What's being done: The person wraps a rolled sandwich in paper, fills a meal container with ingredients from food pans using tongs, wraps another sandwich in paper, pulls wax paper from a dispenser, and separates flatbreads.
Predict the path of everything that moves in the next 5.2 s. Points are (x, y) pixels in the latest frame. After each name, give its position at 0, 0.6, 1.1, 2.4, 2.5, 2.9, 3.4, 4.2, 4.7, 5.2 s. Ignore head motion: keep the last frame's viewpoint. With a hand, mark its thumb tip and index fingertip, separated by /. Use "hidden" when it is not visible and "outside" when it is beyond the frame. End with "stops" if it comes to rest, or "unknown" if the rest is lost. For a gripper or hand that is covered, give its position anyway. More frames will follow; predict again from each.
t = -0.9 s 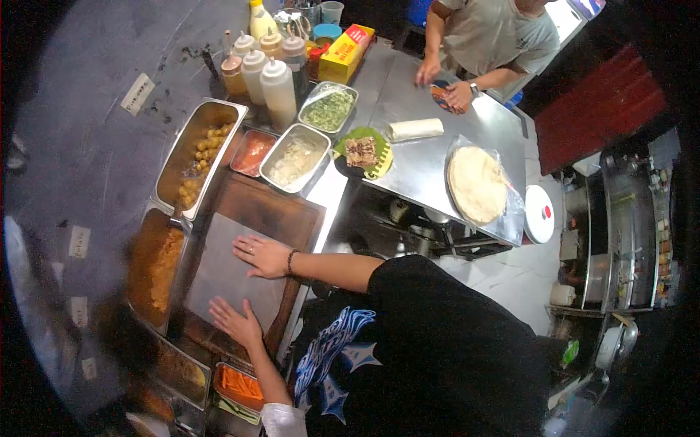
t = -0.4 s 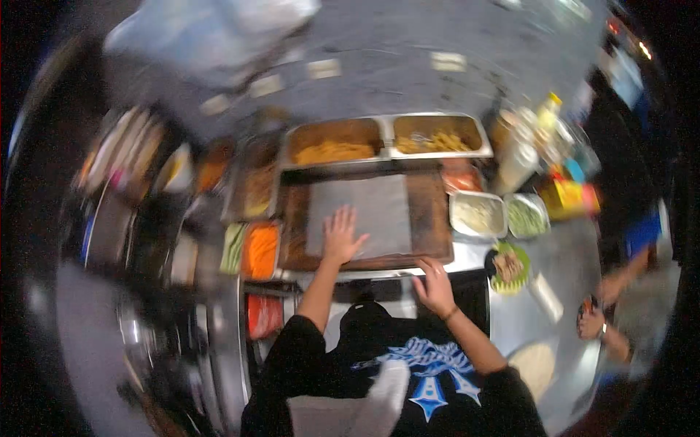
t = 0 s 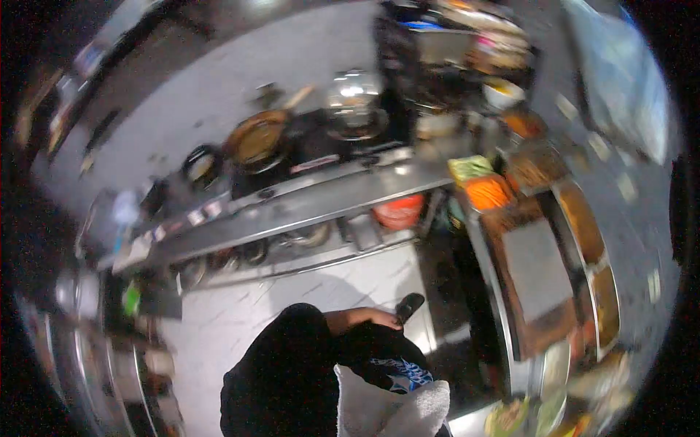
left hand: (402, 332)/(402, 330) (300, 318)/(296, 317) (304, 285)/(302, 281) (414, 367)/(418, 361) (431, 370)/(435, 364) (424, 388)/(429, 385) (427, 397)/(431, 395) outside outside outside
right hand: (423, 359)/(428, 352) (398, 338)/(407, 336) (407, 431)/(421, 432) outside outside outside outside outside outside outside

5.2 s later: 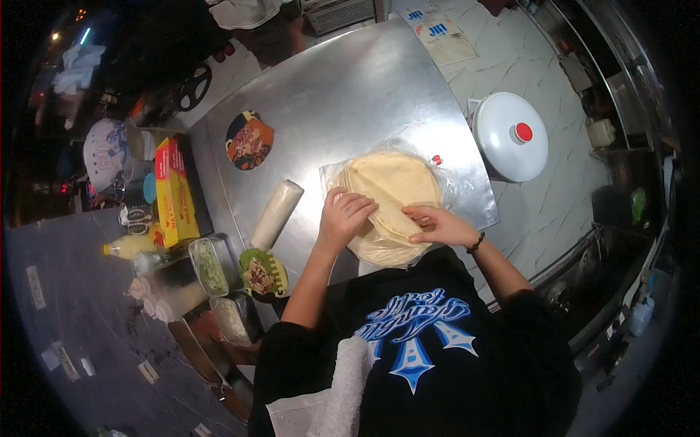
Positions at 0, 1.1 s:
clear plastic flatbread bag: (381, 249) (355, 262)
left hand: (365, 213)/(374, 205) (346, 219)/(372, 212)
right hand: (412, 236)/(403, 210) (418, 209)/(416, 197)

